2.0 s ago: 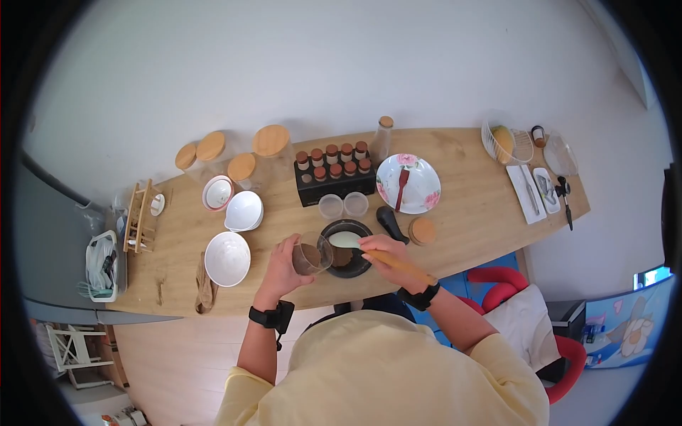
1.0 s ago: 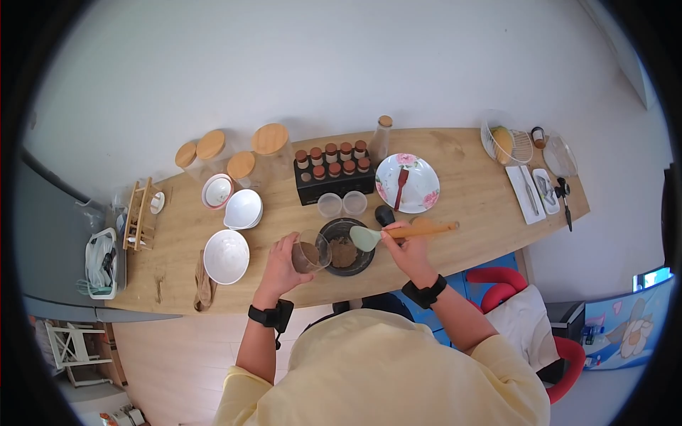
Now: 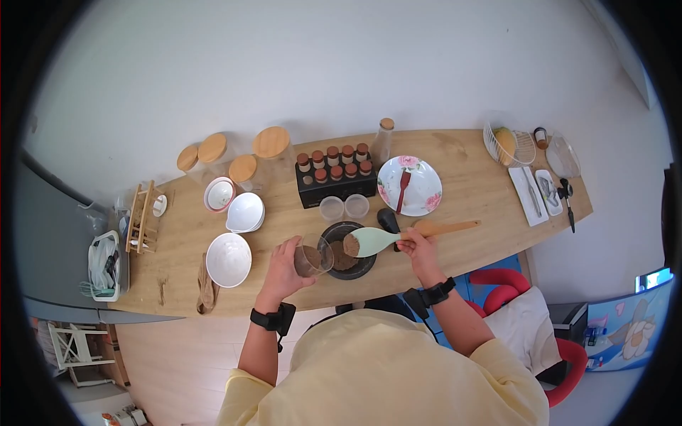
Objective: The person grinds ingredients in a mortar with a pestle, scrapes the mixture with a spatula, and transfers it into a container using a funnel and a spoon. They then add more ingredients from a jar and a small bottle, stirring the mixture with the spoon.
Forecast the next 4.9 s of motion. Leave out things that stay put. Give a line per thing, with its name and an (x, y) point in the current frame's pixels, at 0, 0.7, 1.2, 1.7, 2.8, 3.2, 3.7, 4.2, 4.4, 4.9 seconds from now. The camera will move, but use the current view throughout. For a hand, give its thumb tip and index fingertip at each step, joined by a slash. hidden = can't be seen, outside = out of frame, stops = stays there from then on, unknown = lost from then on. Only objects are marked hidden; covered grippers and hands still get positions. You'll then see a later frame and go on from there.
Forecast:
mint green spatula with wooden handle: (405, 235) (376, 260) (396, 239) (394, 239) (406, 237) (370, 281) (377, 263) (395, 241) (393, 240) (399, 235)
right hand: (409, 227)/(407, 229) (360, 261)/(359, 251) (380, 241)/(385, 241) (387, 235)/(388, 235) (390, 243)/(390, 235) (363, 282)/(360, 275) (371, 269)/(371, 262) (388, 236)/(388, 236) (388, 235)/(388, 235) (397, 231)/(396, 230)

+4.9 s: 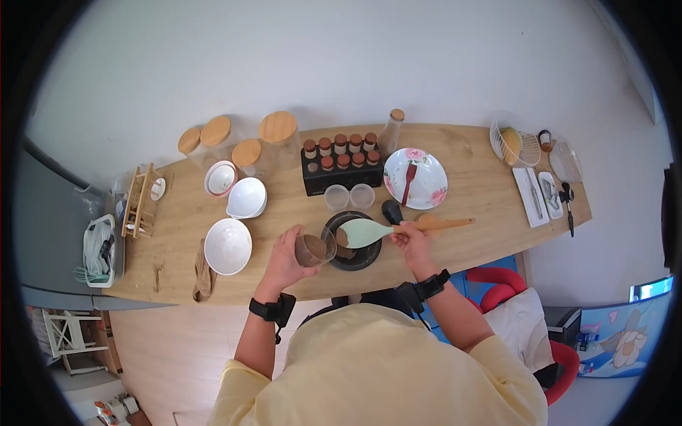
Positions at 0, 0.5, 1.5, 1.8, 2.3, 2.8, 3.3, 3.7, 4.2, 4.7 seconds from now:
mint green spatula with wooden handle: (405, 228) (396, 225) (395, 246) (406, 238) (401, 234) (414, 227) (402, 240) (374, 262) (406, 236) (398, 241)
right hand: (403, 223)/(402, 223) (387, 223)/(385, 217) (380, 248)/(381, 242) (394, 234)/(395, 234) (395, 228)/(394, 228) (419, 220)/(416, 219) (386, 244)/(385, 239) (366, 257)/(366, 254) (391, 236)/(392, 234) (397, 236)/(395, 235)

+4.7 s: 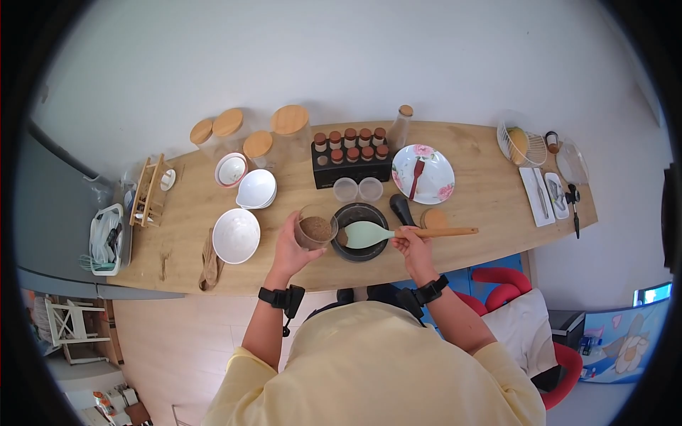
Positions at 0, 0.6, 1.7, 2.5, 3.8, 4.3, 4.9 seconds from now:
mint green spatula with wooden handle: (405, 233) (419, 227) (391, 253) (405, 234) (403, 241) (383, 263) (408, 232)
right hand: (404, 228)/(402, 227) (422, 221)/(419, 220) (381, 258)/(378, 252) (402, 228)/(402, 228) (389, 243)/(388, 234) (377, 263)/(375, 257) (400, 228)/(400, 227)

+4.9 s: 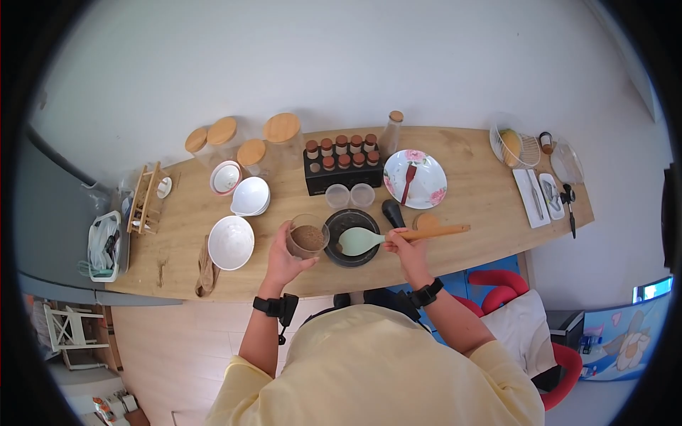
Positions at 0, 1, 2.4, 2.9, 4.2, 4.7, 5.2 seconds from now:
mint green spatula with wooden handle: (399, 236) (409, 223) (399, 238) (398, 240) (470, 204) (446, 204) (440, 202)
clear glass jar with brown powder: (307, 237) (308, 236) (306, 241) (308, 240) (291, 228) stops
left hand: (315, 259)/(290, 221) (314, 259)/(292, 220) (313, 263)/(290, 225) (314, 263)/(292, 225) (306, 239)/(273, 218) (302, 234)/(268, 216) (302, 233)/(268, 217)
right hand: (391, 233)/(391, 232) (414, 219)/(410, 217) (395, 233)/(394, 234) (399, 234)/(397, 233) (475, 205)/(475, 203) (450, 205)/(448, 203) (441, 207)/(437, 205)

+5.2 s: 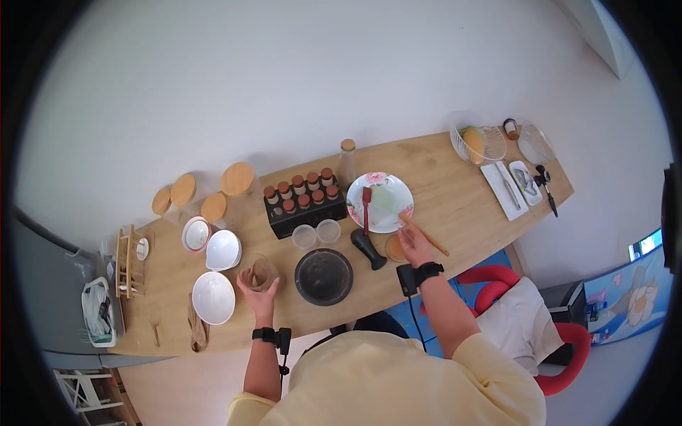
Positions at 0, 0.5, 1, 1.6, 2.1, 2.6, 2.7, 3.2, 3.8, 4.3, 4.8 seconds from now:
round wooden jar lid: (396, 247) (397, 248) (397, 249) (307, 285) (253, 278) (259, 272) stops
black pestle: (368, 248) (368, 248) (368, 248) (368, 248) (368, 248) (368, 248) (368, 248) (366, 246) (339, 270) (329, 277) (335, 268)
left hand: (277, 280)/(242, 270) (280, 285)/(246, 271) (279, 284)/(246, 270) (291, 300)/(282, 265) (274, 290)/(242, 265) (275, 284)/(250, 257) (276, 283)/(251, 257) (278, 283)/(250, 259) (301, 278)/(292, 265) (299, 277)/(298, 264) (297, 276)/(299, 267)
right hand: (410, 225)/(406, 223) (389, 257)/(394, 236) (392, 264)/(399, 234) (311, 311)/(299, 262) (263, 304)/(253, 271) (366, 242)/(372, 226) (374, 247)/(380, 231) (369, 261)/(376, 241) (349, 278)/(341, 262) (340, 284)/(330, 268) (336, 272)/(352, 247)

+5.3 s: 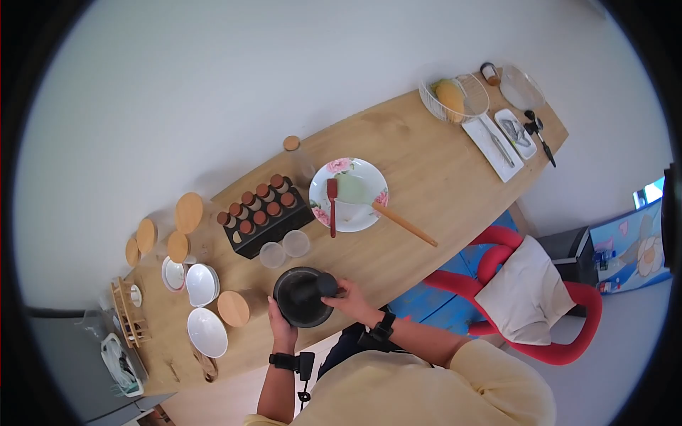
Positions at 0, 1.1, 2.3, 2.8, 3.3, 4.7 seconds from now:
round wooden jar lid: (233, 309) (233, 309) (232, 310) (225, 319) (342, 291) (328, 250)
black pestle: (318, 286) (399, 240) stops
dark stone mortar: (304, 297) (386, 249) stops
left hand: (268, 298)/(285, 287) (354, 248)/(357, 237) (260, 321)/(221, 306) (256, 320)/(226, 304) (261, 315)/(226, 304) (260, 315)/(226, 303)
right hand: (323, 298)/(324, 287) (405, 247)/(403, 239) (243, 332)/(214, 310) (238, 324)/(214, 311) (331, 306)/(343, 271) (325, 265)/(335, 238)

